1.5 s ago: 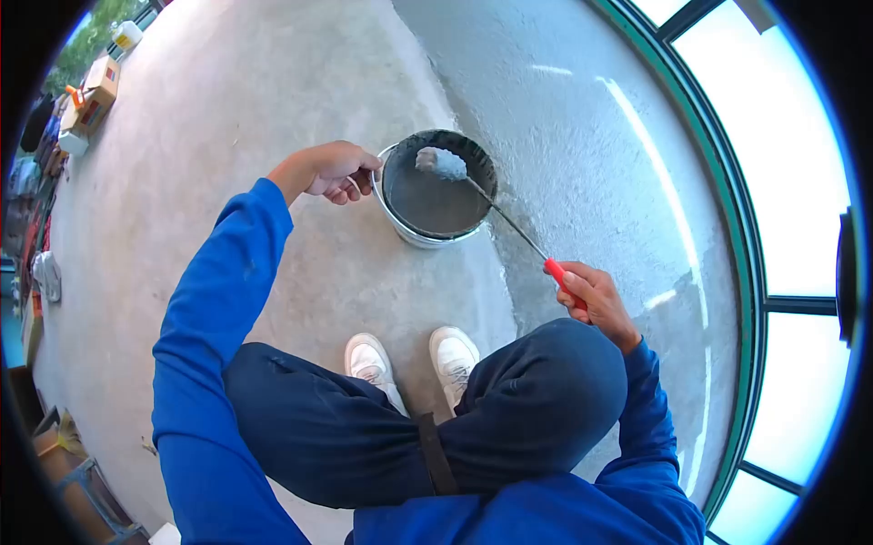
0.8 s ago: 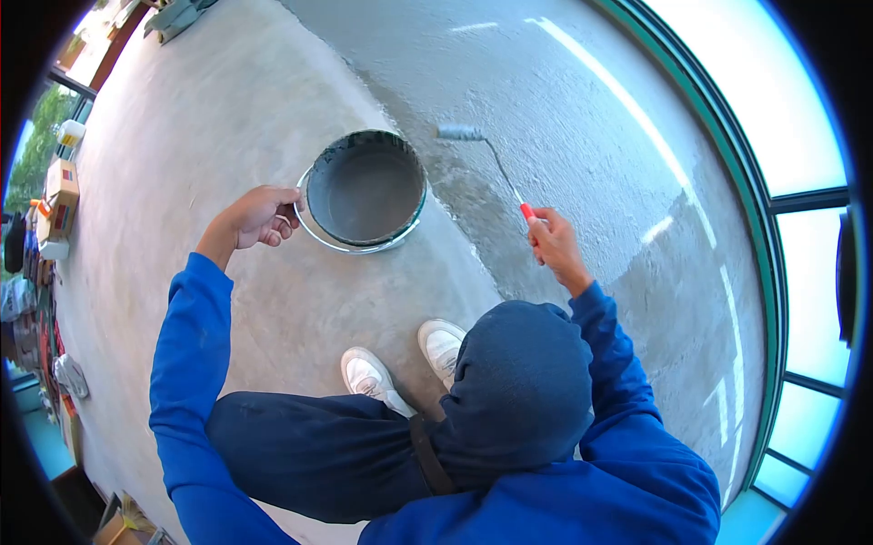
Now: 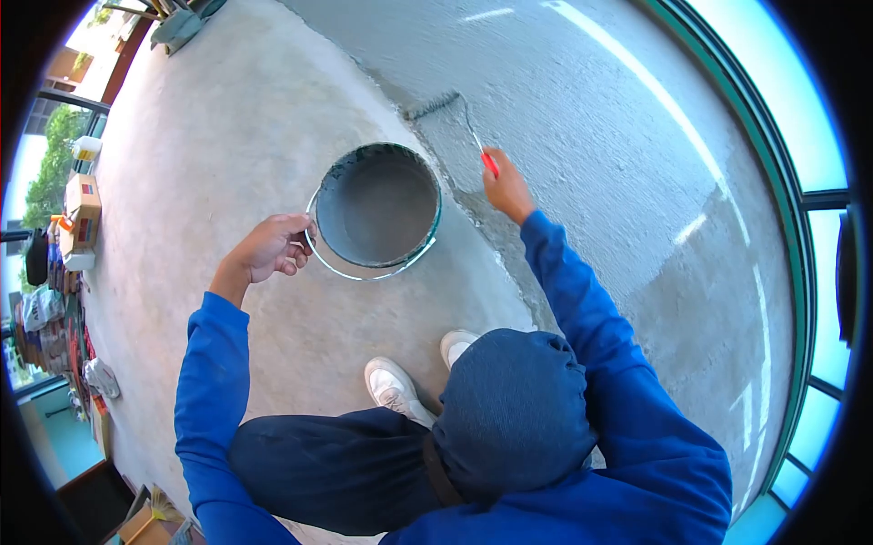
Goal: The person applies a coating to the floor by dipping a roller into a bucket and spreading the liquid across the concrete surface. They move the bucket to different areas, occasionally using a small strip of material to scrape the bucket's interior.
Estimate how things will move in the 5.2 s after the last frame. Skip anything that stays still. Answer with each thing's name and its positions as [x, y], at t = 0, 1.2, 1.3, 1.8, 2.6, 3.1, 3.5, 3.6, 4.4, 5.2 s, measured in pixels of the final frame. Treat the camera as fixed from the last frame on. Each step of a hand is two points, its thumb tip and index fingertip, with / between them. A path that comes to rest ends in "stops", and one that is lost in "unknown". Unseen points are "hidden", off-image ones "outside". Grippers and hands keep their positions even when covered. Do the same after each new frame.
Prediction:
paint roller with red handle: [467, 121] [495, 157] [510, 185] [466, 122] [408, 59] [443, 90] [418, 70] [421, 72] [464, 108] [415, 71]
right hand: [486, 170]/[487, 150] [520, 216]/[517, 195] [535, 244]/[532, 222] [484, 167]/[483, 148] [429, 89]/[425, 75] [477, 132]/[469, 113] [446, 108]/[439, 90] [445, 107]/[437, 90] [495, 151]/[489, 131] [442, 103]/[437, 88]

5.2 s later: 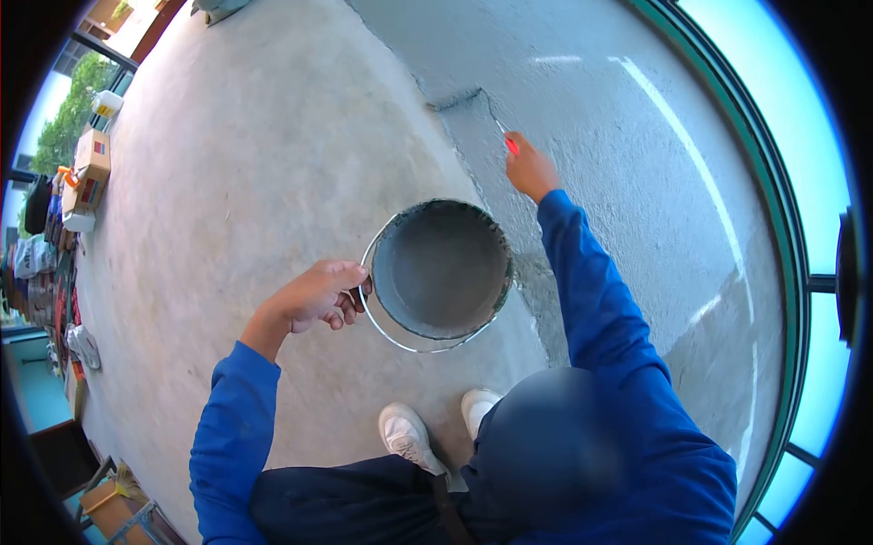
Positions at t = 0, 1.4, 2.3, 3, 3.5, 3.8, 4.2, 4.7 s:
paint roller with red handle: [491, 114] [588, 323] [581, 305] [567, 218] [596, 311] [560, 236] [505, 105] [480, 85]
right hand: [514, 157]/[509, 138] [593, 391]/[600, 365] [590, 371]/[594, 347] [581, 273]/[582, 253] [608, 374]/[612, 352] [574, 298]/[575, 275] [524, 144]/[521, 129] [499, 113]/[494, 99]

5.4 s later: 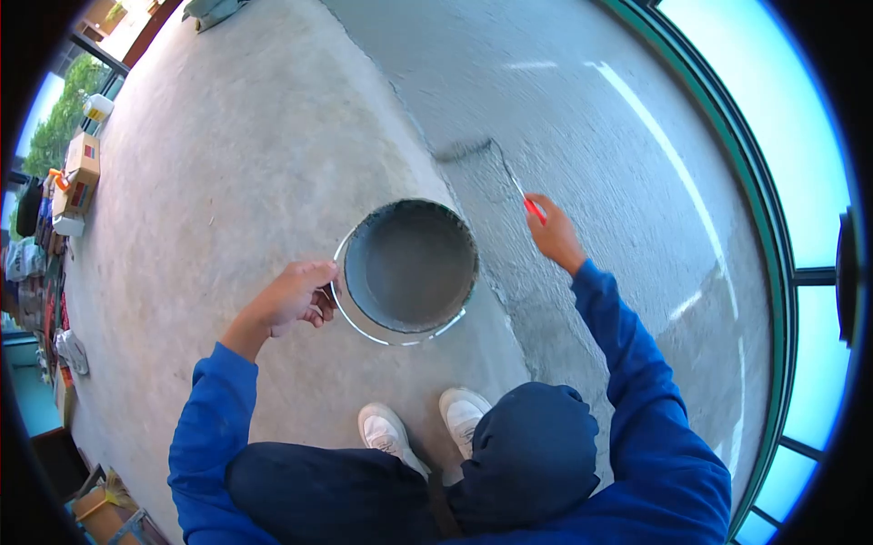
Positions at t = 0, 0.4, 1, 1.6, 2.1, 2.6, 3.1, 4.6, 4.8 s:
paint roller with red handle: [505, 163] [438, 56] [479, 117] [415, 55] [494, 158] [573, 245] [475, 85] [521, 171] [477, 100]
right hand: [530, 213]/[529, 195] [454, 79]/[452, 73] [513, 151]/[512, 140] [429, 71]/[425, 67] [526, 206]/[523, 190] [594, 305]/[594, 285] [498, 113]/[496, 106] [545, 219]/[543, 200] [501, 137]/[500, 126]

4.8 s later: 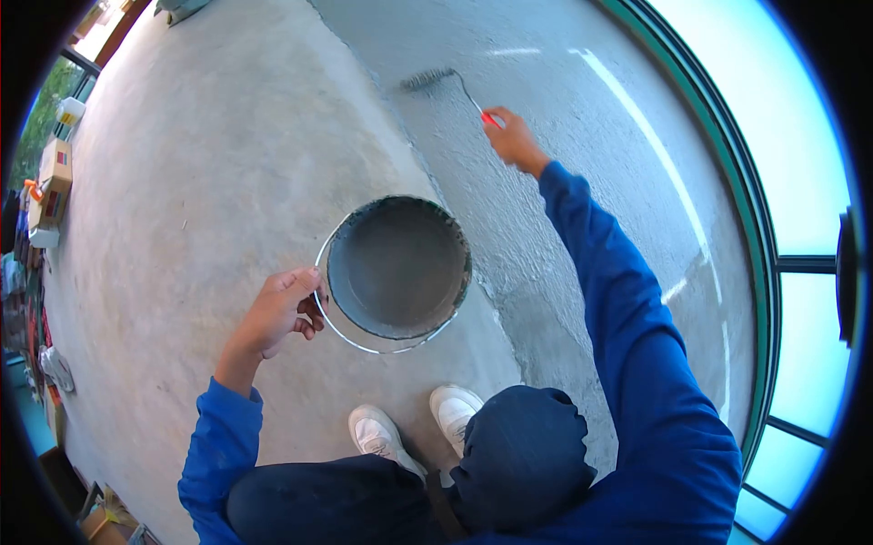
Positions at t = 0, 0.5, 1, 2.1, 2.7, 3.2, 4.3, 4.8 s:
paint roller with red handle: [462, 89] [474, 134] [570, 319] [603, 316] [514, 113] [508, 107] [539, 222] [558, 309]
left hand: [315, 267]/[321, 296] [313, 268]/[320, 297] [322, 273]/[324, 298] [323, 270]/[325, 296] [321, 271]/[325, 298] [319, 270]/[326, 298] [324, 280]/[328, 306] [329, 281]/[333, 309]
right hand: [487, 127]/[485, 115] [504, 173]/[499, 155] [595, 379]/[595, 358] [618, 374]/[618, 357] [539, 148]/[534, 138] [532, 140]/[527, 131] [567, 273]/[562, 256] [580, 365]/[579, 345]

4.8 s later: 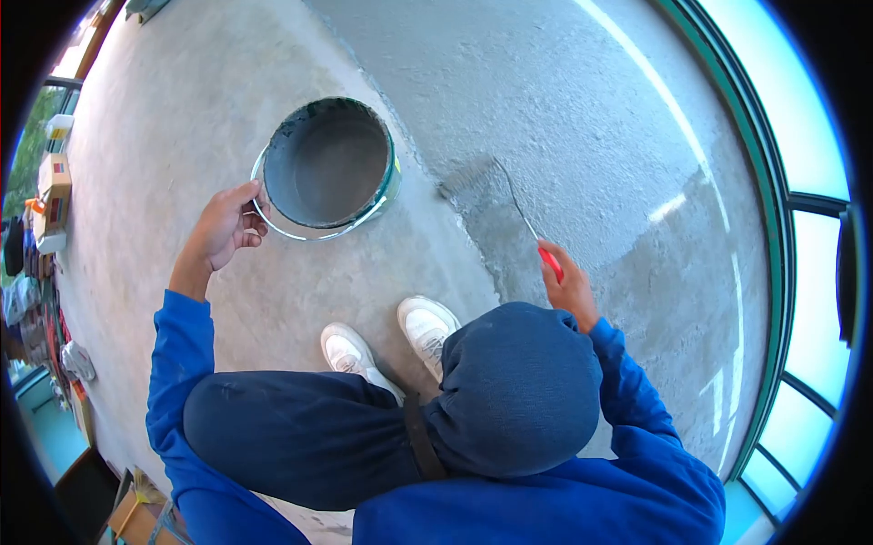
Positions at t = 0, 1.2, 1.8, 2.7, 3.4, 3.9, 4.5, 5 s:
paint roller with red handle: [516, 202] [494, 181] [486, 171] [482, 166] [479, 161] [511, 206] [517, 212] [499, 192]
right hand: [548, 265]/[544, 242] [529, 247]/[525, 222] [520, 235]/[516, 210] [518, 235]/[516, 209] [510, 225]/[508, 202] [538, 268]/[537, 243] [545, 279]/[547, 256] [527, 259]/[528, 237]

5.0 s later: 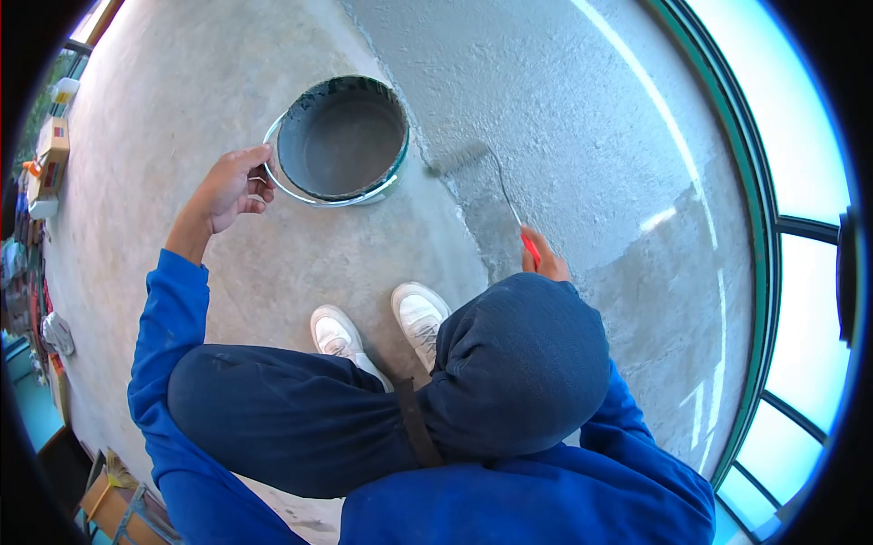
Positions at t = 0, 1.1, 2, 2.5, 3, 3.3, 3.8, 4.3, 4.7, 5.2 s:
green and white bucket with wire handle: [342, 142] [337, 142] [324, 160] [336, 152] [343, 150] stops
paint roller with red handle: [502, 185] [442, 41] [378, 159] [410, 165] [495, 202] [555, 237] [569, 318] [534, 219] [540, 229] [562, 307]
left hand: [268, 145]/[269, 168] [271, 164]/[273, 179] [265, 168]/[267, 181] [273, 179]/[276, 186] stops
right hand: [525, 251]/[527, 230] [575, 104]/[549, 74] [453, 256]/[469, 212] [458, 265]/[473, 238] [547, 295]/[520, 287] [569, 301]/[558, 295] [582, 378]/[583, 368] [560, 274]/[563, 265] [559, 287]/[562, 280] [571, 366]/[577, 355]

